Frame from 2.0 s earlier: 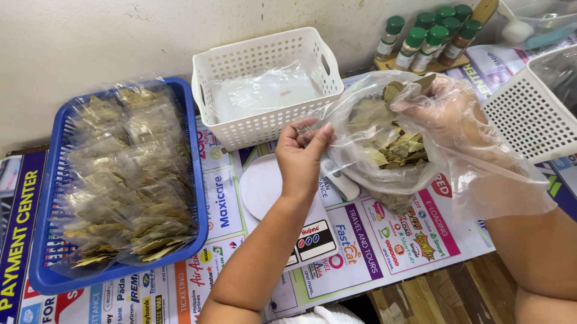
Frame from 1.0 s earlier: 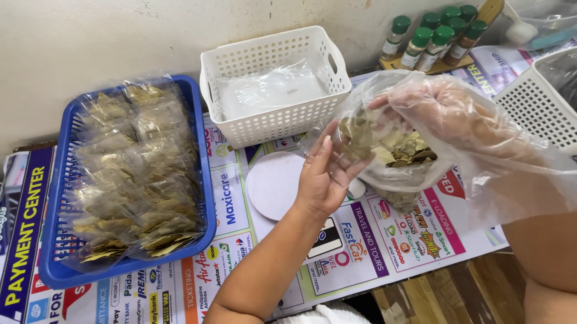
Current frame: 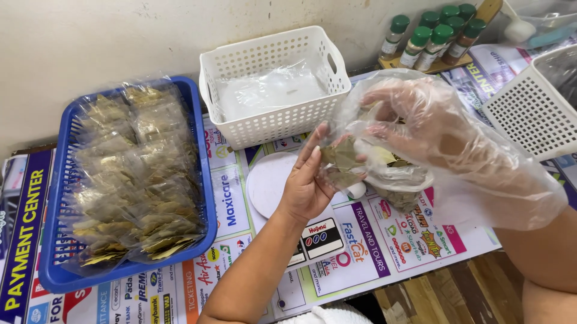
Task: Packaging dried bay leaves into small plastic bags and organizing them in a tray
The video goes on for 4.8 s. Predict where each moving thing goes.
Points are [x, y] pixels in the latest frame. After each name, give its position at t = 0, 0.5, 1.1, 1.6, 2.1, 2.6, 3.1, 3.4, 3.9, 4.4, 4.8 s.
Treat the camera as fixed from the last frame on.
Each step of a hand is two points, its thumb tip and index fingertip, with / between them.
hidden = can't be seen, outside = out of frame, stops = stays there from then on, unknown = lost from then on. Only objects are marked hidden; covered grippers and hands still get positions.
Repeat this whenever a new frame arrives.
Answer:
small clear plastic bag: [343, 157] [336, 156] [299, 139] [311, 141] [332, 153] [345, 155] [341, 161] [338, 160] [329, 159] [323, 154] [320, 151]
bunch of dried bay leaves: [341, 159] [334, 158] [299, 139] [311, 142] [331, 154] hidden hidden hidden hidden hidden hidden
bunch of dried bay leaves: hidden hidden hidden hidden [381, 123] [368, 139] [347, 156] [343, 158] hidden hidden hidden
left hand: [319, 151]/[324, 126] [318, 153]/[317, 122] [298, 143]/[286, 116] [310, 147]/[302, 122] [334, 162]/[327, 132] [342, 166]/[336, 134] [337, 163]/[328, 129] [334, 162]/[325, 132] [326, 157]/[317, 131] [319, 155]/[309, 128] [316, 151]/[306, 133]
right hand: [363, 129]/[362, 103] [366, 130]/[349, 99] [374, 106]/[384, 111] [391, 106]/[394, 98] [405, 107]/[410, 98] [390, 116]/[387, 117] [365, 133]/[350, 140] [369, 140]/[356, 125] [404, 112]/[410, 99] [387, 142]/[393, 137] [400, 126]/[397, 113]

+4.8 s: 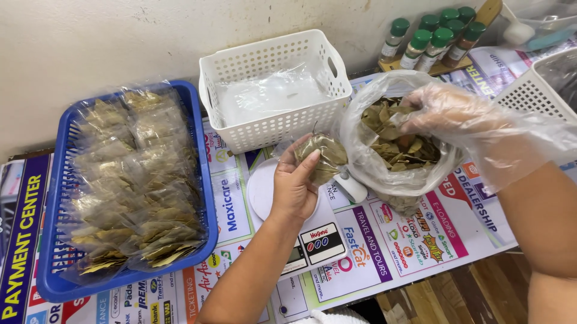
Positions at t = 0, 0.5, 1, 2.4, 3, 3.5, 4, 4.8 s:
small clear plastic bag: [322, 155] [324, 154] [336, 160] [364, 151] [369, 150] stops
bunch of dried bay leaves: [393, 124] [398, 111] [420, 91] [414, 102] [408, 110] [408, 107] [402, 116] [399, 122]
left hand: [318, 155]/[307, 137] [322, 158]/[310, 136] [333, 164]/[322, 138] [357, 155]/[345, 131] [362, 156]/[351, 131] [366, 159]/[358, 135] [360, 156]/[354, 133] [365, 153]/[356, 128]
right hand: [402, 130]/[399, 116] [413, 111]/[413, 105] [438, 98]/[442, 91] [430, 122]/[440, 114] [423, 129]/[428, 107] [428, 128]/[439, 112] [418, 125]/[416, 118] [413, 119]/[415, 117]

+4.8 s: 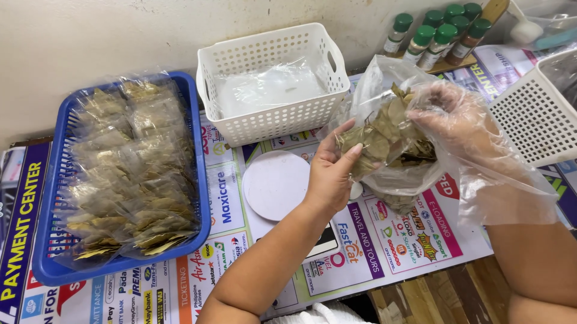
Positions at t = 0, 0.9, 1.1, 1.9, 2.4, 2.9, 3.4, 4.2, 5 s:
small clear plastic bag: [368, 142] [366, 144] [375, 140] [376, 141] [372, 142] [369, 145] [360, 144] [357, 145] [308, 129]
bunch of dried bay leaves: [395, 117] [381, 122] [387, 125] [382, 135] hidden hidden hidden hidden hidden
left hand: [361, 147]/[353, 123] [366, 157]/[356, 127] [376, 161]/[364, 129] [386, 153]/[388, 136] [381, 154]/[382, 136] [381, 157]/[389, 140] [357, 148]/[355, 141] [341, 146]/[342, 131] [303, 134]/[299, 121]
right hand: [409, 114]/[411, 112] [397, 120]/[395, 116] [403, 109]/[421, 91] [413, 132]/[399, 119] [406, 134]/[385, 119] [410, 144]/[383, 125] [414, 125]/[392, 121] [402, 143]/[385, 140] [371, 132]/[376, 121]

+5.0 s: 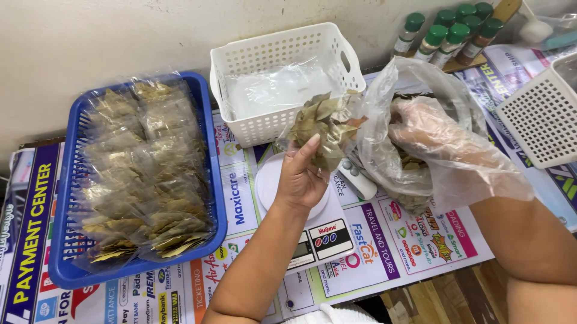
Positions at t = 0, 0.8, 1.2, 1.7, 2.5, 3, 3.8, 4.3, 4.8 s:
small clear plastic bag: [323, 129] [339, 142] [343, 142] [339, 140] [337, 139] [341, 142] [348, 143] [351, 142] [331, 150]
bunch of dried bay leaves: hidden hidden hidden hidden [423, 134] [456, 89] [390, 110] [371, 135] hidden
left hand: [318, 134]/[313, 121] [339, 147]/[332, 127] [342, 149]/[337, 128] [339, 147]/[334, 127] [337, 145]/[334, 124] [339, 149]/[336, 129] [347, 154]/[343, 132] [349, 157]/[348, 139] [330, 152]/[323, 127]
right hand: [383, 131]/[387, 121] [423, 90]/[432, 85] [421, 107]/[419, 103] [425, 110]/[426, 90] [425, 123]/[425, 122] [468, 77]/[472, 65] [414, 118]/[432, 94] [397, 129]/[393, 128] [391, 107]/[415, 113]

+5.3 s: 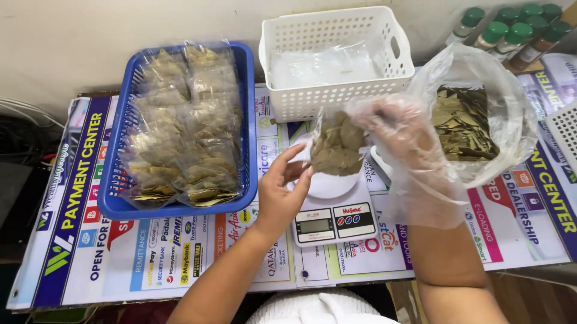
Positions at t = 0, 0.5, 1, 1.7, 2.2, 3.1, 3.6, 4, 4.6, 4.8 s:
small clear plastic bag: [338, 146] [323, 158] [323, 158] [322, 156] [308, 181] [204, 26] [205, 39] [203, 65] stops
left hand: [310, 170]/[303, 145] [285, 172]/[286, 147] [301, 180]/[281, 147] [313, 182]/[287, 141] [312, 190]/[307, 178] [192, 89]/[216, 55] [198, 112]/[222, 100] [191, 108]/[213, 87] [243, 214]/[222, 154] [245, 190]/[240, 151]
right hand: [359, 120]/[361, 116] [323, 122]/[326, 116] [337, 117]/[341, 127] [325, 133]/[331, 133] [314, 187]/[309, 162] [212, 16]/[235, 29] [213, 29]/[221, 35] [220, 75]/[225, 78] [237, 57]/[242, 65] [204, 26]/[227, 39]

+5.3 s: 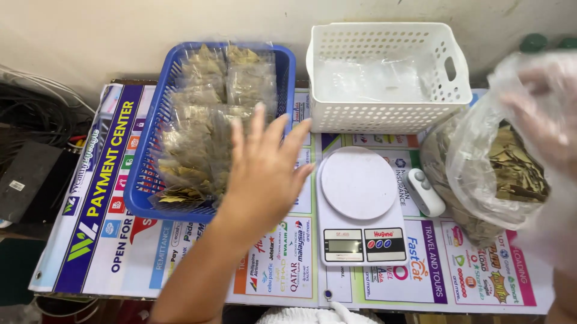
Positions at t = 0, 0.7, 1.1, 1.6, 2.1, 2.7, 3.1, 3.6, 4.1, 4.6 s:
small clear plastic bag: hidden hidden [361, 78] [510, 103] [467, 157] [413, 150] [420, 147] [417, 152] [420, 148] [418, 147]
left hand: [315, 165]/[309, 122] [368, 84]/[351, 62] [352, 59]/[361, 63] [483, 99]/[491, 107] [449, 166]/[442, 159] [405, 140]/[404, 146] [413, 145]/[411, 152] [414, 146]/[412, 155] [406, 142]/[410, 145] [406, 138]/[409, 143]
right hand: [498, 94]/[508, 77] outside outside outside [533, 135]/[530, 183] [495, 155]/[485, 151] [492, 156]/[494, 142] [486, 153]/[488, 152] [507, 143]/[510, 137] [503, 159]/[499, 161]

